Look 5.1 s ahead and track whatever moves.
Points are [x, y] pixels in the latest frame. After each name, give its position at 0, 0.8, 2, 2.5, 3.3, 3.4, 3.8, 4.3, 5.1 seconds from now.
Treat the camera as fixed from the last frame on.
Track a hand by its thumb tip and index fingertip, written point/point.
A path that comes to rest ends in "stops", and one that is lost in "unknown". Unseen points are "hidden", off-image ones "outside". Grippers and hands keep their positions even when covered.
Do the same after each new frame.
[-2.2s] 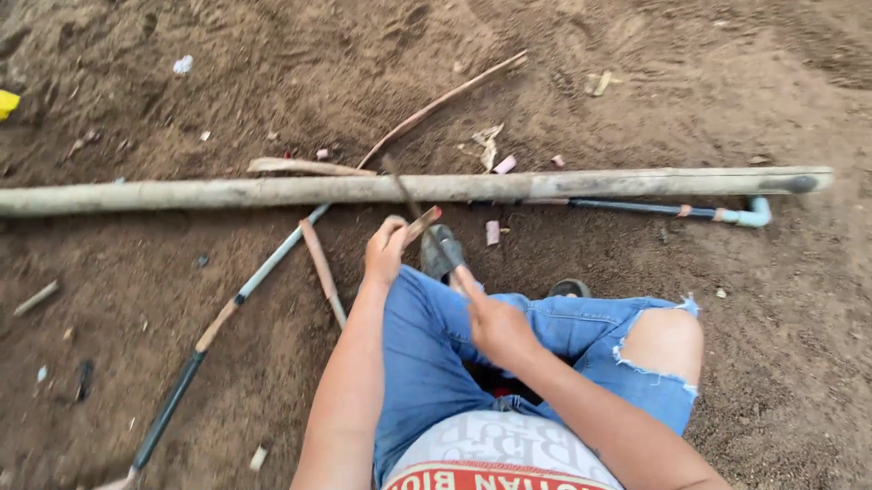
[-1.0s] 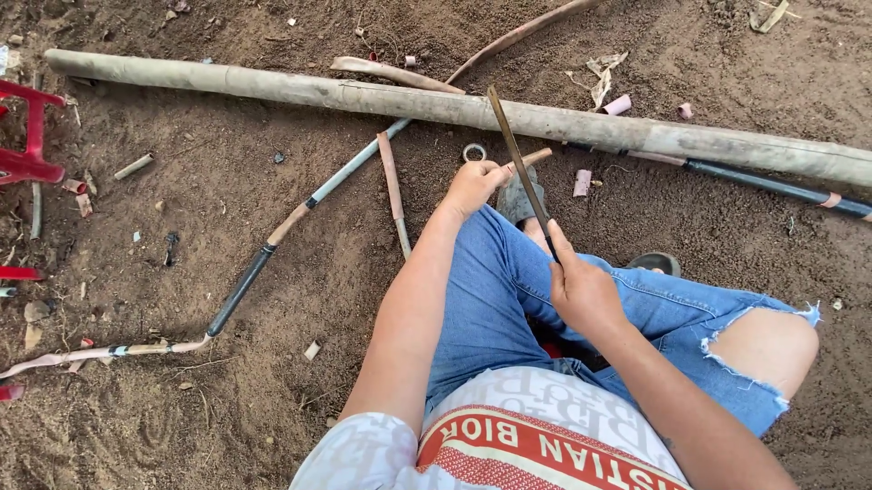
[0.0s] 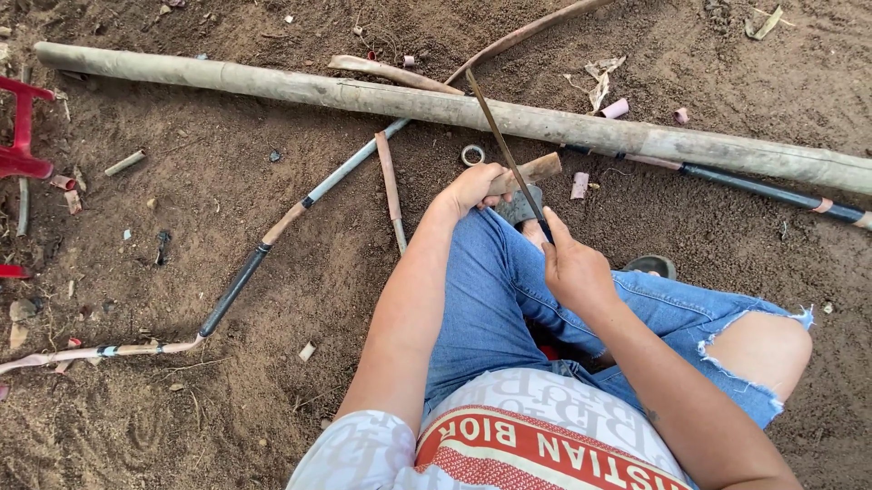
hacksaw blade with black handle: [512, 162] [520, 169] [538, 167] [521, 173] [520, 172] [539, 214] [515, 179] [517, 181] [509, 162]
short pinkish-tan hose piece: [522, 176] [531, 183] [530, 183] [529, 179] [527, 172] [524, 182] [512, 159] [518, 167] [519, 166]
left hand: [508, 166]/[512, 192] [519, 171]/[516, 201] [515, 202]/[507, 197] [517, 195]/[505, 190] [507, 192]/[499, 187] [512, 198]/[502, 201] [498, 175]/[483, 180] [503, 186]/[489, 182] [508, 185]/[495, 182]
right hand: [549, 247]/[547, 208] [551, 255]/[554, 244] [565, 250]/[564, 230] [558, 255]/[555, 234] [558, 256]/[562, 250] [564, 266]/[566, 248] [547, 252]/[551, 220] [543, 247]/[545, 214] [533, 240]/[525, 226]

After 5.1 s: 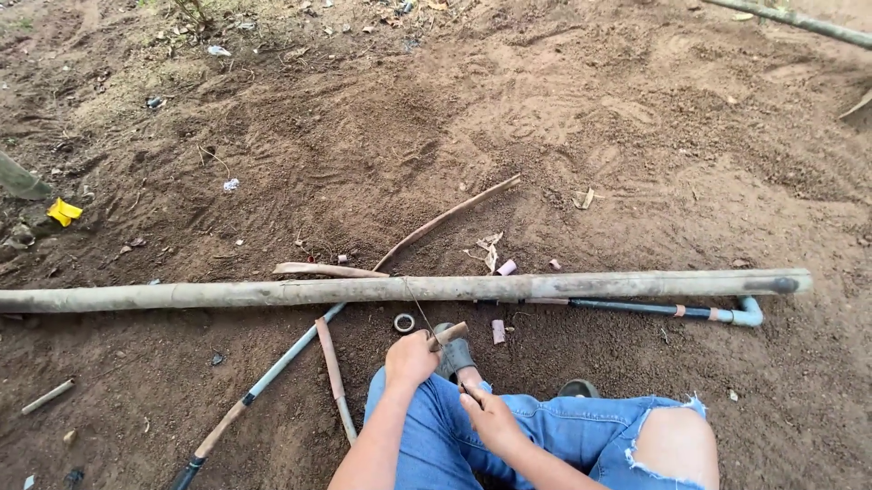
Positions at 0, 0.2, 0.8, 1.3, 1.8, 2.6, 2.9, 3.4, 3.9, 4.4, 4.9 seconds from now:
hacksaw blade with black handle: [433, 335] [437, 341] [429, 344] [429, 339] [428, 337] [430, 341] [437, 342] [442, 335] [442, 332] [441, 329] [451, 340]
left hand: [436, 354]/[426, 353] [438, 354]/[427, 355] [430, 350]/[431, 356] [438, 355]/[436, 354] [426, 347]/[419, 349] [429, 343]/[421, 350] [427, 332]/[424, 335] [430, 343]/[424, 333] [430, 342]/[421, 340] [430, 340]/[422, 334] [434, 350]/[426, 340]

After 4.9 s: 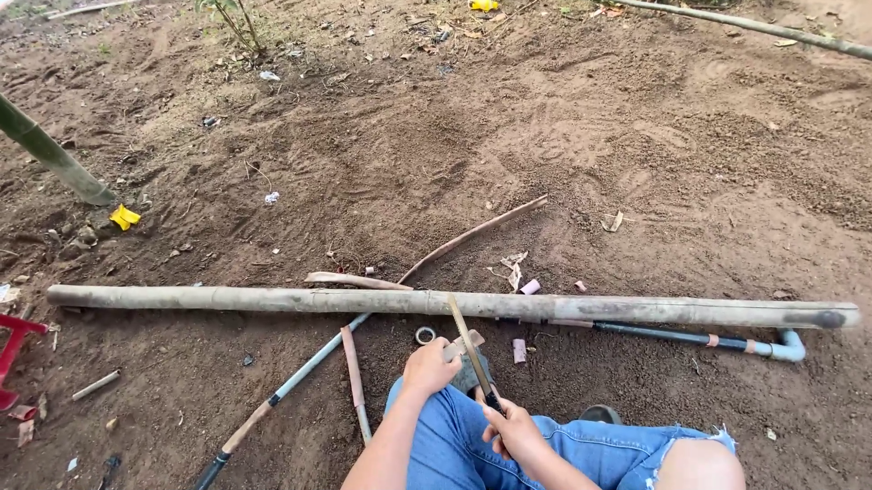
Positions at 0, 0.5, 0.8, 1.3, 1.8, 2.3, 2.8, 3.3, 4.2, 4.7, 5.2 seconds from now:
hacksaw blade with black handle: [471, 353] [472, 351] [471, 348] [463, 337] [457, 341] [456, 351] [454, 346] [453, 363] [461, 351] [465, 367] [468, 372]
short pinkish-tan hose piece: [458, 347] [460, 350] [457, 347] [452, 331] [447, 341] [458, 346] [455, 340] [433, 332] [459, 348] [458, 349] [465, 356]
left hand: [454, 362]/[447, 352] [453, 371]/[445, 356] [449, 363]/[444, 351] [445, 350]/[440, 349] [444, 350]/[436, 355] [450, 359]/[442, 355] [448, 355]/[443, 359] [445, 362]/[443, 364] [453, 348]/[446, 355] [447, 344]/[444, 355] [453, 347]/[445, 358]
right hand: [489, 410]/[481, 411] [491, 415]/[481, 403] [486, 417]/[484, 393] [489, 412]/[485, 388] [499, 421]/[490, 378] [505, 429]/[491, 391] [514, 434]/[491, 394] [505, 430]/[482, 391] [498, 436]/[496, 386] [487, 438]/[488, 394] [483, 447]/[490, 397]

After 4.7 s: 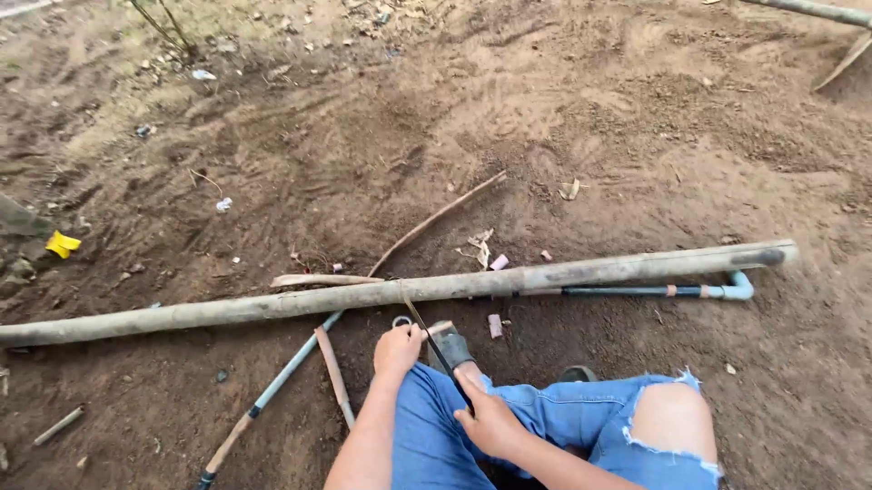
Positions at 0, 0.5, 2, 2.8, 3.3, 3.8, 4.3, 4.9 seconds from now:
short pinkish-tan hose piece: [428, 331] [436, 337] [424, 330] [437, 330] [436, 330] [408, 333] [420, 332] [421, 329]
left hand: [415, 328]/[414, 338] [422, 330]/[416, 342] [408, 330]/[410, 342] [416, 326]/[420, 339] [416, 326]/[419, 340] [390, 331]/[393, 346] [400, 326]/[403, 339] [402, 324]/[403, 337]
right hand: [461, 414]/[459, 371] [459, 423]/[462, 374] [474, 396]/[461, 365] [479, 388]/[462, 356] [481, 391]/[464, 359] [475, 411]/[455, 379] [481, 417]/[460, 381] [472, 422]/[459, 376]

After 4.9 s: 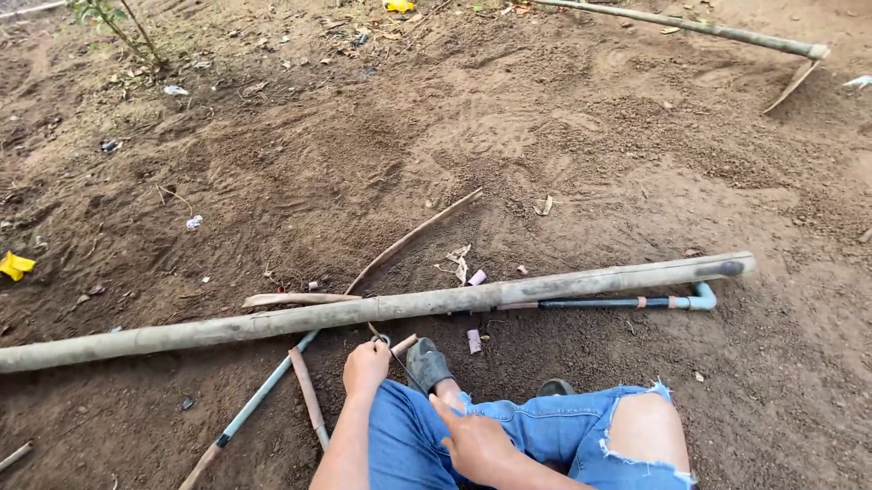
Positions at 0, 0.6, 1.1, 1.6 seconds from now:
right hand: [449, 441]/[436, 395] [444, 448]/[437, 395] [457, 435]/[436, 395] [452, 413]/[436, 379]

